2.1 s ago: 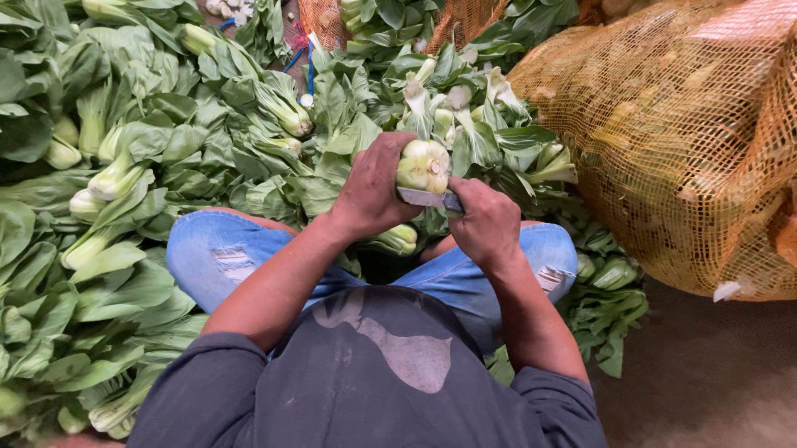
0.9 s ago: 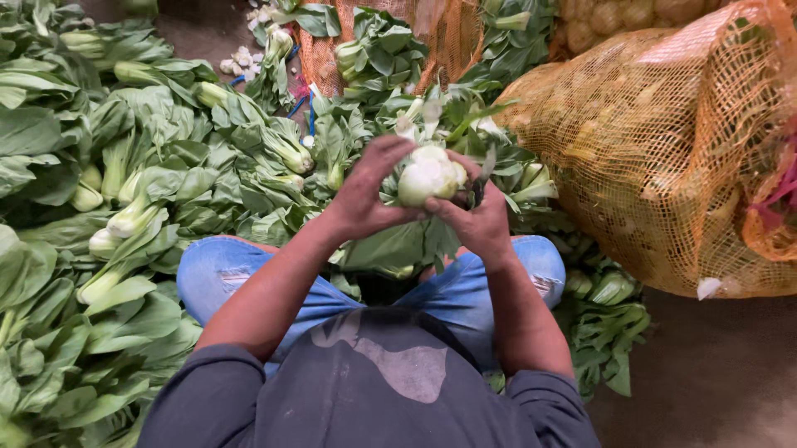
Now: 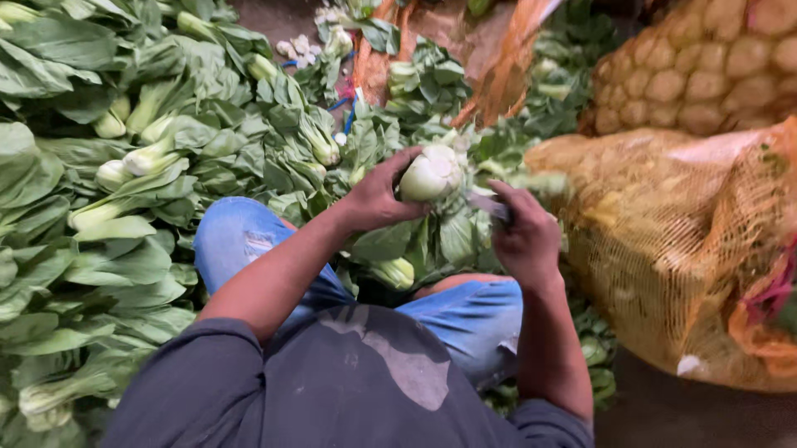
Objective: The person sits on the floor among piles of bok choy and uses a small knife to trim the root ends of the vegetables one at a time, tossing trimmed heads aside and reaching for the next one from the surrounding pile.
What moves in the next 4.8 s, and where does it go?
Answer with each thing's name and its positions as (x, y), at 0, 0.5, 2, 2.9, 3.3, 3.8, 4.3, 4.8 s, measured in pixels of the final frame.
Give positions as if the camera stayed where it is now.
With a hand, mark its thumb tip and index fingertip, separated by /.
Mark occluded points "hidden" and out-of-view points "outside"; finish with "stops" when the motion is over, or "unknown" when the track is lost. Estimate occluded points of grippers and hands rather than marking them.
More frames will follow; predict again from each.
small knife: (489, 207) (460, 215) (517, 196) (512, 246) (470, 245) (478, 259) (476, 251) (508, 224)
large pale bok choy head: (430, 174) (433, 202) hidden hidden hidden hidden hidden hidden
green bok choy head: hidden hidden (414, 222) (426, 203) (450, 218) (454, 234) (447, 223) (433, 232)
broad bok choy leaf: (529, 183) (552, 165) stops
left hand: (428, 213)/(433, 149) (423, 237)/(435, 172) unknown
right hand: (503, 205)/(498, 180) (479, 229)/(468, 194) (529, 205)/(530, 213) (510, 252)/(516, 240) (474, 256)/(476, 237) (473, 258)/(475, 246) (452, 248)/(467, 215) (495, 221)/(494, 206)

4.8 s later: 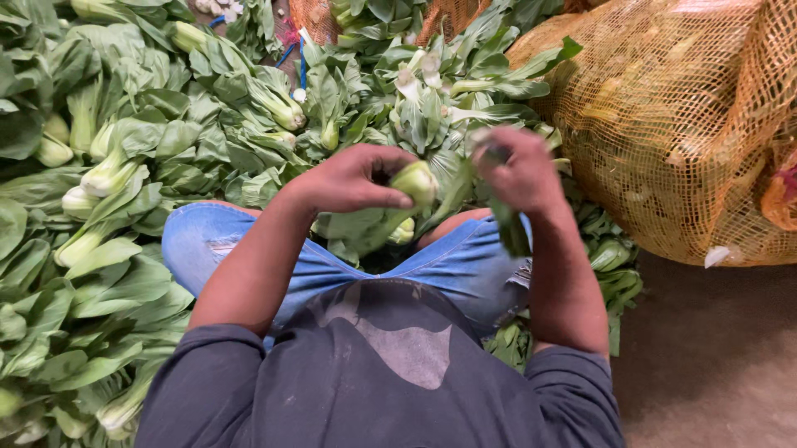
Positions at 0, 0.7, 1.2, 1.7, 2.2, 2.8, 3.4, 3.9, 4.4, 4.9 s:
small knife: (496, 152) (469, 149) (523, 77) (529, 96) (512, 110) (463, 171) (489, 171) (497, 125) (503, 88) (535, 158)
green bok choy head: (411, 185) (436, 152) (384, 143) hidden hidden hidden hidden hidden hidden hidden
small slender bok choy head: (394, 197) (394, 197) (394, 197) (394, 197) (416, 190) (429, 165) (435, 168) (372, 147) hidden hidden
left hand: (403, 204)/(420, 169) (424, 175)/(428, 145) (376, 143)/(377, 141) (324, 130)/(313, 102) (413, 193)/(414, 182) (433, 185)/(428, 149) (439, 183)/(438, 150) (360, 116)/(353, 119) (264, 120)/(242, 80) (407, 206)/(410, 189)
right hand: (480, 153)/(476, 135) (446, 170)/(455, 133) (499, 92)/(510, 60) (522, 122)/(534, 109) (518, 138)/(529, 129) (480, 189)/(474, 158) (491, 185)/(490, 155) (514, 76)/(518, 73) (500, 120)/(513, 106) (538, 171)/(560, 174)

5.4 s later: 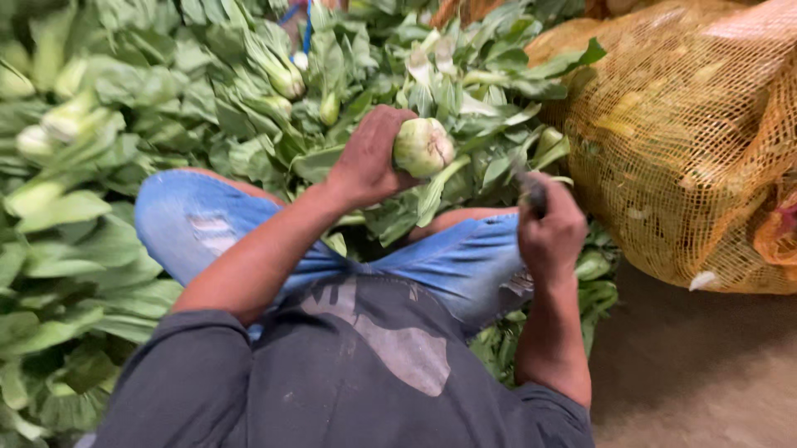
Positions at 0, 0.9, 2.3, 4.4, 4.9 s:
small knife: (527, 184) (447, 195) (529, 166) hidden (503, 90)
large round bok choy head: (423, 147) (441, 158) (418, 137) (514, 133) outside
left hand: (422, 178)/(415, 121) (436, 170)/(420, 133) (420, 183)/(418, 113) (501, 100)/(501, 55) outside
right hand: (525, 192)/(533, 173) (458, 203)/(462, 183) (507, 154)/(513, 135) (507, 164)/(508, 145) (472, 113)/(475, 88)

